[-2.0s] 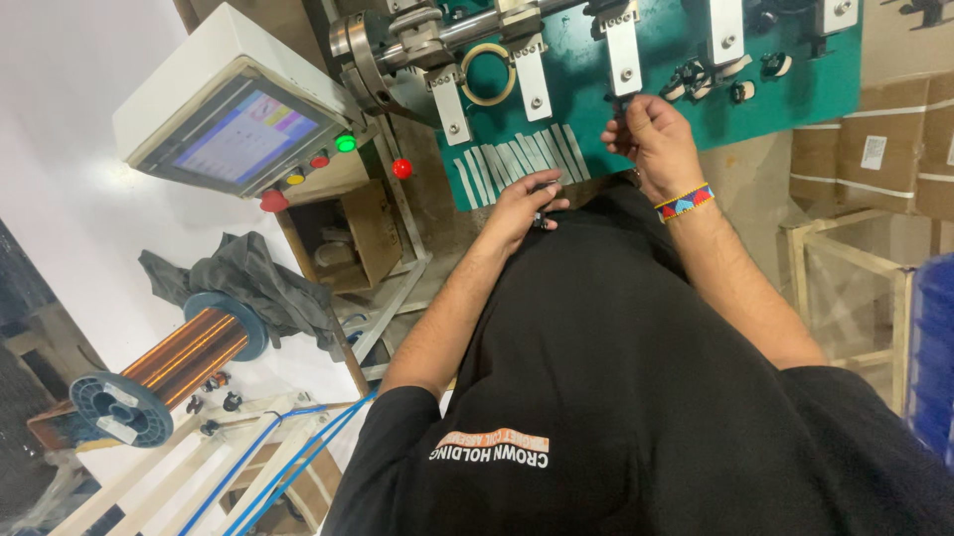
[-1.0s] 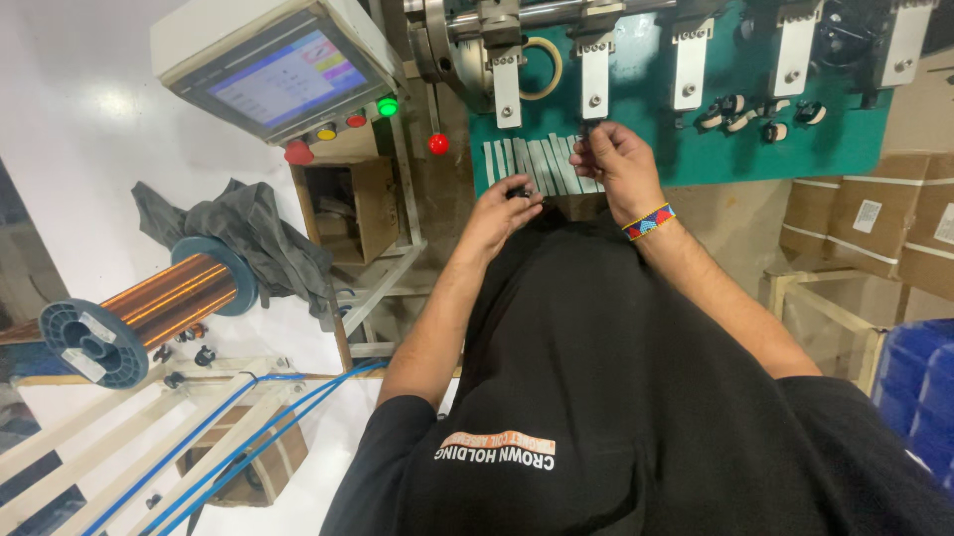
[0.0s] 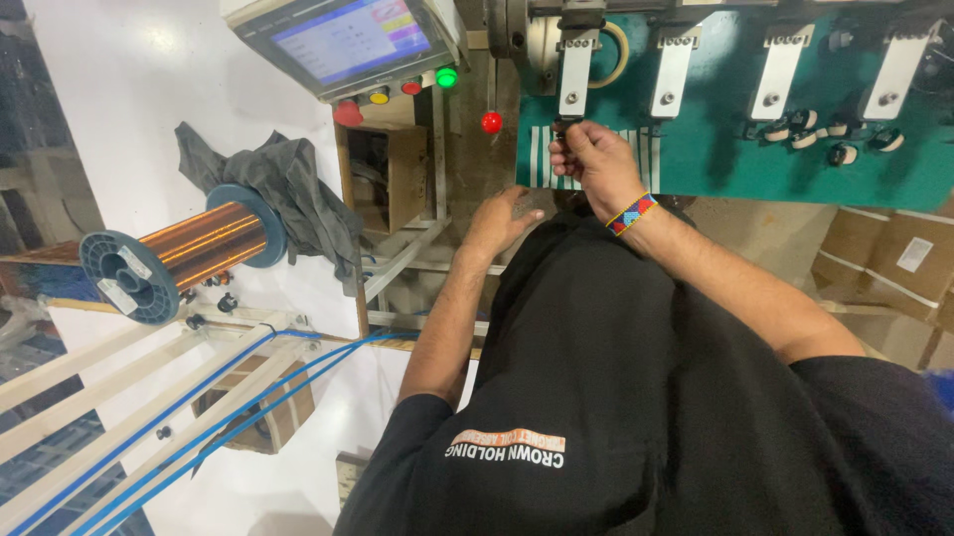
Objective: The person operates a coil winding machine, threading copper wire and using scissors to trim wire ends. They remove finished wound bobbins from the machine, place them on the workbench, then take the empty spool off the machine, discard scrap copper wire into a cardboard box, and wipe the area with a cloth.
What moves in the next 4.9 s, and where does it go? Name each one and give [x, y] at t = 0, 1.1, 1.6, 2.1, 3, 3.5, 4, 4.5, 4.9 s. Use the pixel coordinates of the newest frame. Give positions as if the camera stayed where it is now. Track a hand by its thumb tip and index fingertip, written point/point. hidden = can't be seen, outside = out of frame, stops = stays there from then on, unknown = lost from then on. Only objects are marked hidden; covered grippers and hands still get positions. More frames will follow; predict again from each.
bunch of taped wound bobbins: [820, 137] [820, 137] [820, 137] [820, 137] [820, 137] [793, 125] [790, 124] [773, 111] [552, 268]
left hand: [543, 211]/[527, 187] [542, 242]/[529, 236] [541, 237]/[531, 233] [534, 229]/[523, 232] [547, 238]/[539, 244] [591, 268]/[582, 269] [603, 315]/[594, 323] [584, 332]/[576, 336] [561, 349]/[562, 349]
right hand: [574, 126]/[557, 131] [569, 126]/[557, 130] [570, 127]/[552, 134] [573, 120]/[558, 129] [800, 125]/[867, 83] [739, 149]/[750, 123] [742, 146]/[748, 117] [740, 111]/[745, 82] [556, 259]/[543, 243]

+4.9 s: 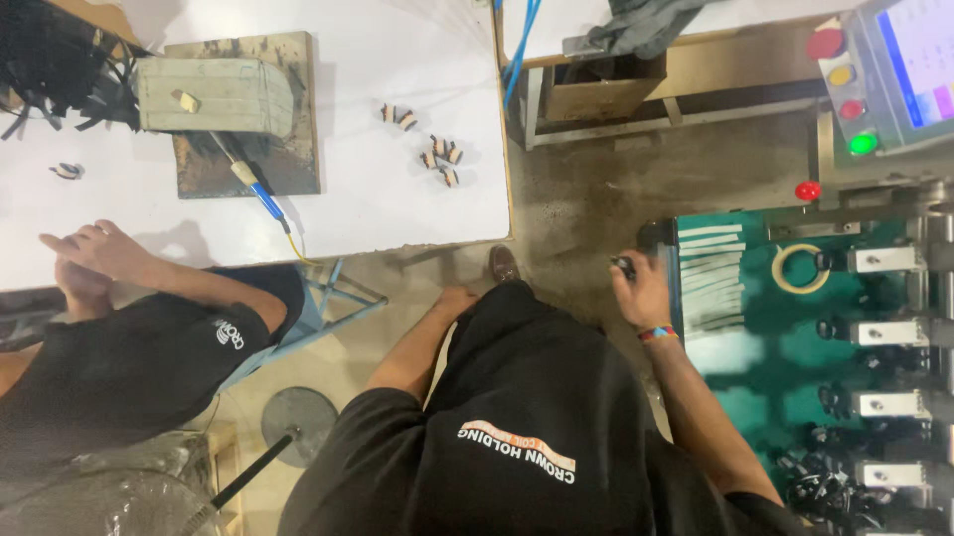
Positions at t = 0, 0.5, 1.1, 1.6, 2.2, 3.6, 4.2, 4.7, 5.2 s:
bunch of taped wound bobbins: [629, 268] [451, 122] [398, 54] stops
left hand: [493, 291]/[483, 292] [450, 291]/[451, 291] [561, 175]/[561, 167] outside outside outside outside outside/[665, 11] [636, 2]/[627, 24]
right hand: [614, 269]/[625, 253] [437, 136]/[441, 108] [627, 187]/[634, 170] [692, 205]/[698, 191] [669, 116]/[672, 100] unknown

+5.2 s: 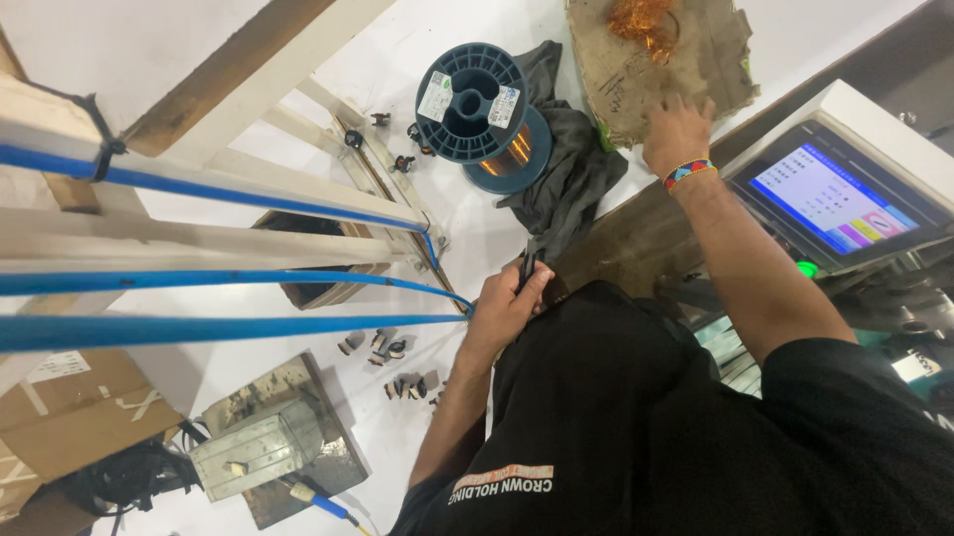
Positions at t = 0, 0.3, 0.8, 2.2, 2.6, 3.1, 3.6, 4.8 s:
blue plastic wire spool: [489, 124] [489, 124] [489, 124] [489, 124] [490, 116] outside outside outside
shallow cardboard scrap box: [660, 67] [663, 56] [674, 51] [678, 42] stops
black thread snips: [528, 268] [528, 263] [516, 266] [528, 192] [697, 161] [684, 225] [710, 1] [681, 10]
left hand: [546, 270]/[548, 277] [546, 270]/[549, 275] [533, 272]/[538, 276] [532, 182]/[538, 153] [509, 126]/[478, 75] outside outside outside
right hand: [650, 131]/[642, 115] [580, 105]/[572, 87] [599, 66]/[598, 72] [552, 205]/[536, 202] [690, 194]/[687, 179] [693, 249]/[697, 219] [698, 57]/outside [650, 63]/outside

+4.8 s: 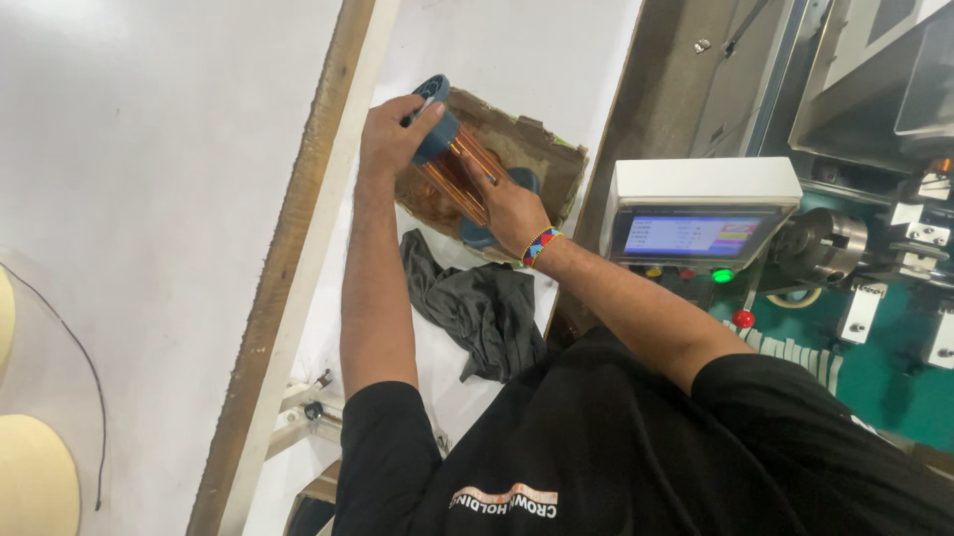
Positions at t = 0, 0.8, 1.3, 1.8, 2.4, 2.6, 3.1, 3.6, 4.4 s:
blue plastic wire spool: [459, 164] [478, 173] [471, 193] [480, 214] [477, 223] [474, 225] [476, 224] [484, 193] [461, 204]
black thread snips: [477, 167] [533, 213] [529, 184] [497, 169] [485, 191] [501, 232] [504, 267] [506, 225] [544, 215]
left hand: [439, 107]/[423, 104] [483, 117]/[460, 110] [486, 233]/[458, 241] [469, 218]/[433, 204] [460, 158]/[440, 141] [457, 165]/[437, 147] [412, 170]/[420, 178] [437, 221]/[416, 214] [469, 262]/[445, 251]
right hand: [487, 208]/[472, 153] [552, 242]/[534, 199] [539, 211]/[532, 171] [510, 186]/[501, 152] [495, 213]/[485, 177] [514, 255]/[503, 219] [507, 293]/[510, 255] [518, 242]/[513, 215] [518, 250]/[530, 203]

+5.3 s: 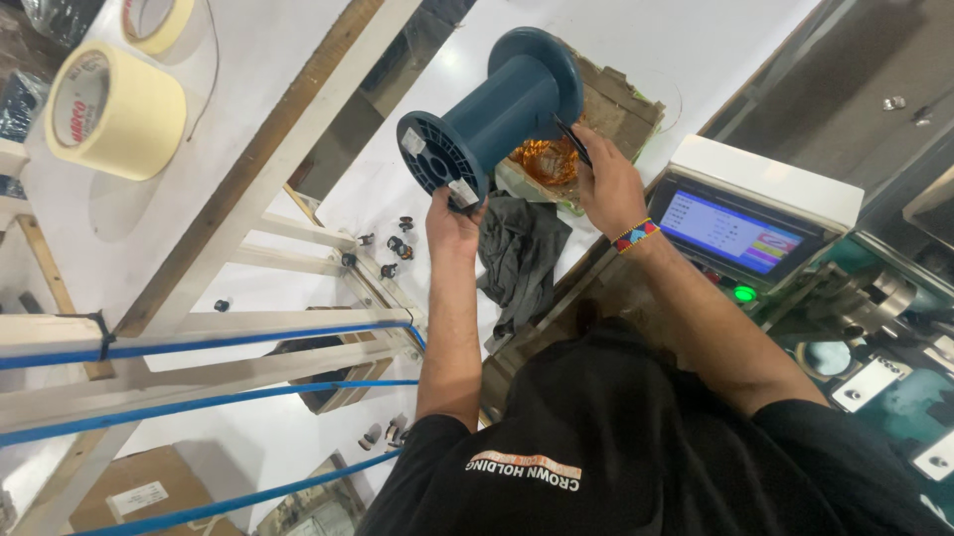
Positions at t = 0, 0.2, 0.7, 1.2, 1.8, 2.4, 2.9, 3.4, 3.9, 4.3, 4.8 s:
blue plastic wire spool: [492, 119] [496, 100] [492, 99] [495, 113] [516, 128] [521, 129] [519, 123] [519, 124] [519, 101] [556, 86] [615, 91]
black thread snips: [574, 141] [588, 147] [575, 104] [582, 102] [589, 81] [605, 92] [608, 82] [595, 94] [603, 144] [639, 153] [700, 162]
left hand: [441, 185]/[453, 175] [437, 180]/[448, 169] [440, 183]/[448, 171] [452, 181]/[443, 172] [479, 198]/[462, 163] [477, 202]/[463, 160] [472, 193]/[459, 161] [473, 195]/[456, 156] [501, 181]/[480, 144] [521, 168]/[506, 132] [495, 39]/[512, 60]
right hand: [586, 170]/[583, 131] [586, 163]/[595, 120] [580, 130]/[586, 89] [583, 116]/[587, 86] [585, 94]/[583, 74] [596, 98]/[597, 81] [606, 94]/[607, 75] [592, 108]/[592, 87] [574, 160]/[589, 127] [615, 172]/[627, 134] [673, 176]/[685, 137]

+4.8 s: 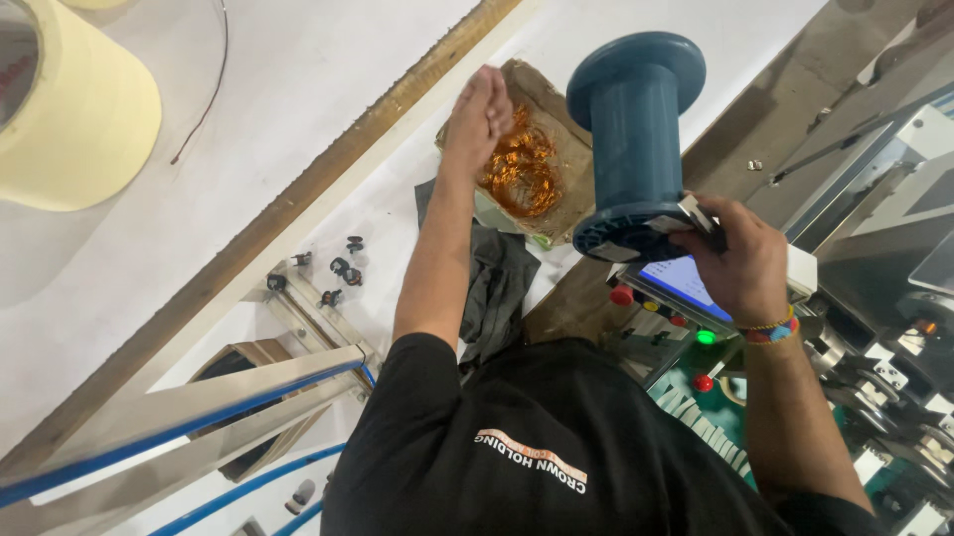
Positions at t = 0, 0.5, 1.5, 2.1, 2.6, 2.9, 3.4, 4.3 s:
blue plastic wire spool: [637, 146] [689, 168] [689, 69] stops
shallow cardboard scrap box: [522, 156] [522, 156] [536, 150] [541, 150] [540, 158] [538, 170] stops
black thread snips: [704, 223] [871, 234] hidden [721, 314] [551, 285] [533, 258] [351, 238] hidden
left hand: [490, 62]/[507, 88] [548, 179]/[538, 171] [641, 173]/[629, 104] [575, 126]/[582, 127] [497, 171]/[487, 151] [496, 253]/[508, 247] [351, 247]/[342, 237] [398, 225]/[385, 198]
right hand: [674, 233]/[692, 198] [804, 246]/[810, 242] unknown

